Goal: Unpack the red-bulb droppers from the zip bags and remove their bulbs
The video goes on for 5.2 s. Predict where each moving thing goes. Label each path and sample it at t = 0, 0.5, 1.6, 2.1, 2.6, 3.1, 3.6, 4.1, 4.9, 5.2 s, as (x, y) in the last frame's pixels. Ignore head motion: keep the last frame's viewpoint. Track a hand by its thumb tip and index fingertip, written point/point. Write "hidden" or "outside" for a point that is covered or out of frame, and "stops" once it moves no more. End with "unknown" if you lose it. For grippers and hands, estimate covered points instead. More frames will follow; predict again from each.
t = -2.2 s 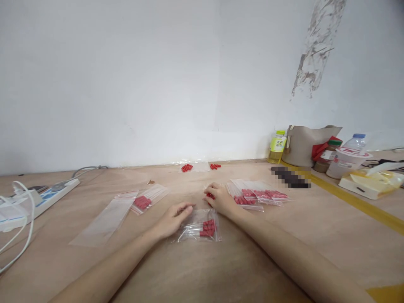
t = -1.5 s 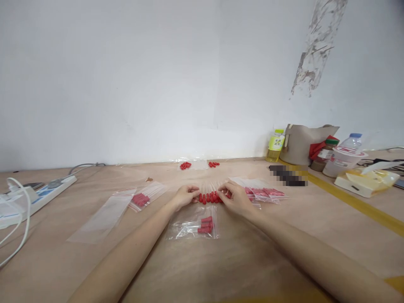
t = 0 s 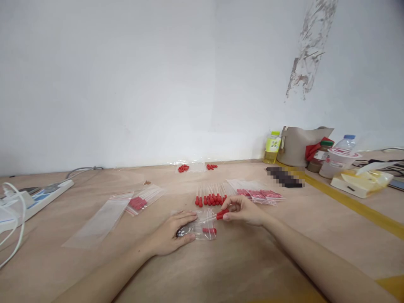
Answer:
clear zip bag: (196, 227) (194, 229) (192, 225) (192, 225) (192, 225) (196, 226) (192, 223) (191, 230) (178, 253) (135, 210)
bunch of red-bulb droppers: (218, 216) (224, 190) hidden hidden hidden hidden hidden hidden hidden hidden
red-bulb dropper: (206, 231) (206, 231) (206, 231) (206, 231) (206, 231) (207, 232) (216, 212) (211, 184) (225, 197) (225, 197)
left hand: (194, 237)/(201, 217) (202, 208)/(204, 212) (198, 192)/(195, 191) (197, 198)/(190, 195) (195, 194)/(189, 196) (194, 231)/(203, 217) (193, 230)/(201, 216) (194, 232)/(201, 223) (182, 225)/(178, 222) (140, 192)/(137, 191)
right hand: (225, 218)/(224, 211) (227, 195)/(233, 192) (218, 219)/(218, 221) (217, 220)/(217, 222) (216, 227)/(214, 225) (213, 239)/(207, 232) (223, 207)/(220, 210) (214, 188)/(211, 186) (226, 204)/(224, 207) (228, 204)/(227, 207)

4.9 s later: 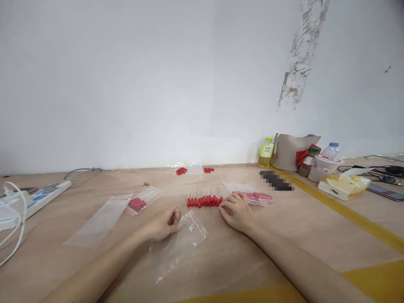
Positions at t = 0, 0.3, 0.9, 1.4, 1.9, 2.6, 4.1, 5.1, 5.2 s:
clear zip bag: (179, 244) (140, 207) (122, 210) stops
clear zip bag: (143, 200) (145, 198) (150, 195) (158, 191) (201, 233) (210, 224) (211, 241) (204, 226) (205, 225)
left hand: (180, 224)/(177, 221) (140, 192)/(138, 191) (151, 202)/(148, 199) (160, 192)/(157, 200) (200, 216)/(198, 222) (199, 224)/(198, 220) (200, 222)/(198, 225) (194, 226)/(195, 226) (196, 231)/(198, 225)
right hand: (222, 205)/(220, 208) (224, 204)/(222, 207) (224, 205)/(223, 208) (224, 205)/(223, 208) (220, 222)/(207, 203) (217, 233)/(209, 217) (200, 218)/(196, 224) (219, 231)/(218, 225) (219, 229)/(218, 224)

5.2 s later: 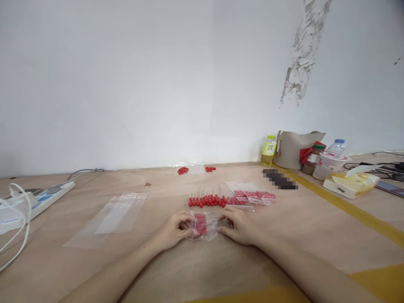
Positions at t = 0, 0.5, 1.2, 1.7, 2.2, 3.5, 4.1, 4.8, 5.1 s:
bunch of red-bulb droppers: (201, 229) (198, 222) (164, 199) (177, 194) (186, 200) stops
pair of red-bulb droppers: hidden hidden (199, 221) (199, 221) (199, 221) (199, 221) (187, 227) (172, 239) (173, 244)
left hand: (198, 232)/(199, 225) (196, 225)/(203, 218) (163, 198)/(166, 195) (176, 194)/(182, 193) (188, 205)/(192, 200) (191, 226)/(190, 229) (187, 231)/(188, 230) (174, 207)/(173, 208) (171, 261)/(173, 232)

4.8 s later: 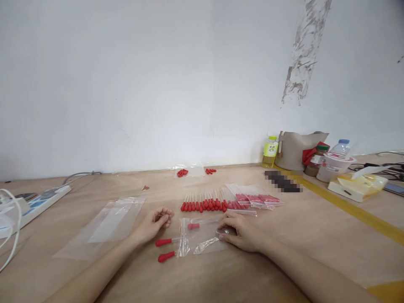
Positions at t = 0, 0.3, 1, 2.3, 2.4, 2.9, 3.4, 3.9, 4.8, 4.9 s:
clear zip bag: (201, 236) (201, 237) (202, 236) (202, 237) (201, 236) (203, 232) (201, 232) (200, 236) (204, 245) (205, 241)
pair of red-bulb droppers: (170, 248) (171, 254) (152, 205) (189, 201) (186, 204) (185, 205) (185, 205) hidden hidden hidden
red-bulb dropper: (196, 226) (196, 226) (196, 226) (196, 226) (196, 226) (197, 222) (167, 206) (186, 205) (182, 205) (182, 205)
left hand: (172, 214)/(172, 214) (169, 274)/(171, 240) (151, 206)/(152, 205) (195, 200)/(197, 200) (184, 206)/(186, 207) (192, 231)/(191, 224) (167, 202)/(164, 204) (182, 204)/(192, 200) (205, 252)/(218, 234) (204, 236)/(211, 229)
right hand: (222, 238)/(219, 233) (222, 239)/(219, 233) (222, 239)/(219, 233) (222, 238)/(219, 232) (222, 238)/(219, 232) (222, 239)/(215, 228) (222, 238)/(215, 229) (222, 239)/(215, 229) (222, 244)/(212, 231) (222, 235)/(216, 224)

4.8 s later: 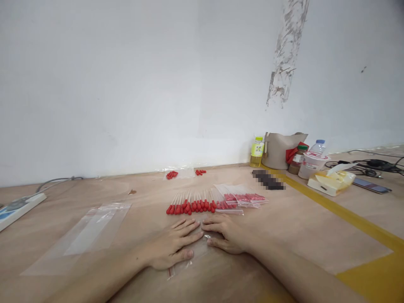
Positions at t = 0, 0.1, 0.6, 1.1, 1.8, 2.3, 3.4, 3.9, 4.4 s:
clear zip bag: (191, 248) (192, 244) (182, 256) (105, 222) (98, 229) stops
clear zip bag: (249, 197) (249, 197) (251, 197) (257, 189) (187, 233) (181, 241) (182, 247) stops
left hand: (193, 255)/(205, 235) (192, 238)/(200, 231) (182, 248)/(177, 243) (103, 212)/(98, 208) (186, 237)/(192, 221) (186, 231)/(195, 223) (189, 228)/(192, 234) (189, 229)/(193, 233) (190, 231)/(190, 235)
right hand: (209, 245)/(200, 232) (210, 236)/(204, 226) (266, 206)/(252, 192) (260, 189)/(257, 191) (196, 226)/(199, 232) (194, 233)/(199, 233) (195, 233)/(198, 233) (199, 234)/(193, 240) (200, 237)/(197, 242)

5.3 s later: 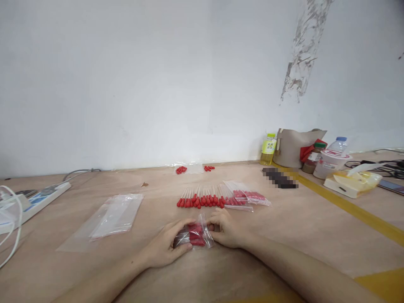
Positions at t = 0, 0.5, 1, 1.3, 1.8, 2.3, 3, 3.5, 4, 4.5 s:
red-bulb dropper: hidden hidden (199, 225) (201, 225) (208, 217) (231, 177) (226, 196) (222, 199) stops
left hand: (188, 246)/(194, 221) (191, 239)/(196, 220) (190, 239)/(196, 221) (191, 239)/(195, 222) (190, 239)/(195, 222) (190, 239)/(195, 223) (186, 240)/(192, 226) (191, 238)/(195, 223) stops
right hand: (205, 234)/(202, 231) (198, 236)/(196, 228) (203, 229)/(197, 224) (208, 226)/(200, 228) (210, 216)/(213, 212) (234, 178)/(235, 174) (226, 190)/(224, 190) (202, 235)/(197, 226) (207, 241)/(201, 229) (206, 227)/(198, 223)

